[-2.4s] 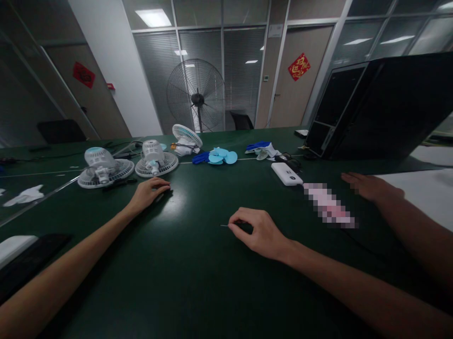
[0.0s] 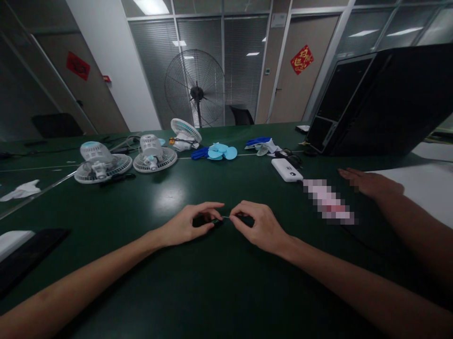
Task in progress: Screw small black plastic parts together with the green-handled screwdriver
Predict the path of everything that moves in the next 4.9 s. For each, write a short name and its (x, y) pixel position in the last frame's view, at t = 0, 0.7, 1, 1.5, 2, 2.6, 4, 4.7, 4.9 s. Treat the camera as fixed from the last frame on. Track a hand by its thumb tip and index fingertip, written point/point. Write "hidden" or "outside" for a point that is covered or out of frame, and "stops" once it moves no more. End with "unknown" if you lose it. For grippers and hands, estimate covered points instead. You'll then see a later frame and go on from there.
small black plastic part: (217, 222) (216, 223) (218, 224) (179, 190) (162, 185) (165, 186) stops
left hand: (212, 225)/(224, 205) (214, 228)/(224, 202) (214, 228)/(224, 203) (177, 194)/(182, 188) (159, 190)/(159, 179) (158, 190)/(157, 187) (163, 181)/(162, 178) (165, 183)/(163, 179) (168, 185)/(166, 182)

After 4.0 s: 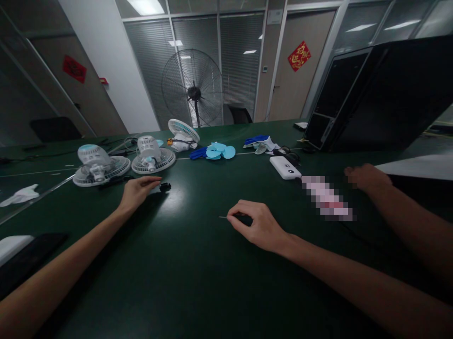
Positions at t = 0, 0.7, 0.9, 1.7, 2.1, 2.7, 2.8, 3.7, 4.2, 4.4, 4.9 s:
small black plastic part: (165, 187) (165, 187) (166, 186) (167, 187) (180, 193) (212, 225) (212, 224) (186, 197) (160, 187) stops
left hand: (161, 182)/(161, 179) (163, 184)/(161, 180) (166, 186)/(164, 183) (167, 186)/(166, 183) (181, 195)/(182, 191) (212, 229)/(216, 225) (212, 228)/(216, 224) (183, 200)/(189, 195) (157, 192)/(154, 183) (153, 192)/(149, 188) (152, 186)/(148, 185)

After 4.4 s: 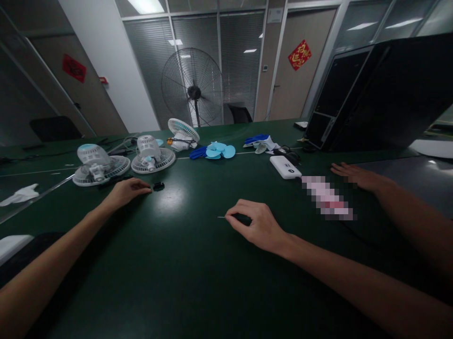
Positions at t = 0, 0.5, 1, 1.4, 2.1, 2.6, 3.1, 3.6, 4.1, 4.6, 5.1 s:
small black plastic part: (159, 186) (159, 186) (159, 186) (159, 186) (159, 185) (160, 186) (160, 186) (214, 213) (218, 223) stops
left hand: (152, 192)/(148, 188) (151, 186)/(147, 185) (155, 182)/(157, 179) (156, 183)/(155, 179) (158, 185)/(157, 182) (158, 184)/(156, 184) (160, 185)/(157, 184) (208, 214)/(213, 210) (215, 227)/(220, 222) stops

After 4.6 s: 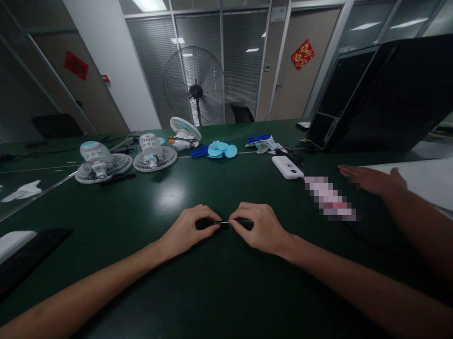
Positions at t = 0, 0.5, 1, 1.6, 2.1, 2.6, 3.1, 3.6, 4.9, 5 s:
small black plastic part: (221, 225) (220, 224) (221, 224) (203, 208) (164, 186) stops
left hand: (217, 227)/(222, 223) (217, 228)/(223, 223) (218, 228)/(223, 224) (200, 217)/(211, 213) (161, 189)/(164, 183) (158, 189)/(156, 189) (158, 180)/(155, 178) (159, 184)/(158, 179) (165, 185)/(166, 183) (165, 185)/(166, 183)

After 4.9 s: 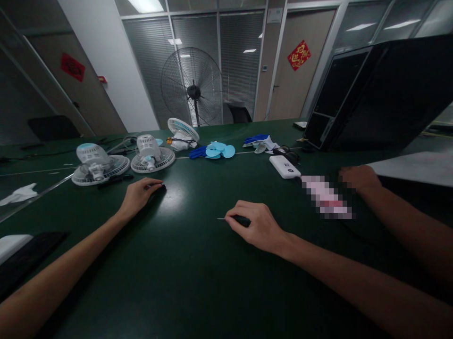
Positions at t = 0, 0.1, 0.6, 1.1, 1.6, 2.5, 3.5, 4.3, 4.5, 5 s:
green-handled screwdriver: (239, 219) (239, 219) (238, 220) (239, 219) (238, 222) (237, 219) (239, 221) (249, 160) (262, 149) (247, 166)
small black plastic part: (162, 188) (162, 188) (161, 189) (162, 189) (208, 222) (212, 227) (150, 186) stops
left hand: (163, 186)/(163, 184) (163, 186)/(163, 184) (162, 187)/(163, 184) (164, 188)/(162, 185) (207, 224)/(212, 218) (209, 233)/(216, 222) (148, 187)/(145, 180) (148, 184)/(149, 180) (149, 181)/(149, 179) (152, 183)/(152, 182)
right hand: (229, 221)/(225, 220) (229, 220)/(225, 220) (229, 221)/(225, 220) (229, 221)/(225, 219) (227, 223)/(223, 222) (226, 220)/(222, 220) (227, 223)/(223, 221) (243, 159)/(242, 160) (258, 148)/(257, 150) (243, 167)/(244, 167)

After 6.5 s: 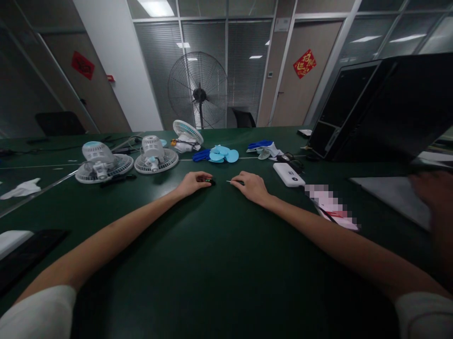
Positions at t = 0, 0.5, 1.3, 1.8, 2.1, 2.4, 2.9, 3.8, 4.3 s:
green-handled screwdriver: (238, 182) (233, 185) (229, 188) (235, 181) (235, 182) (235, 181) (236, 181) (233, 185) (233, 186)
small black plastic part: (212, 183) (210, 182) (213, 186) (215, 187) (215, 187) (218, 194) (171, 171) hidden hidden
left hand: (211, 185)/(212, 178) (205, 183)/(209, 177) (212, 188)/(213, 184) (212, 189)/(215, 186) (214, 188)/(216, 185) (214, 195)/(218, 192) (170, 173)/(174, 168) (167, 170)/(171, 164) (164, 167)/(168, 166)
right hand: (233, 183)/(232, 182) (230, 187)/(226, 184) (229, 190)/(223, 185) (230, 184)/(224, 177) (231, 184)/(225, 179) (232, 183)/(227, 177) (232, 184)/(227, 178) (231, 188)/(225, 183) (231, 188)/(226, 184)

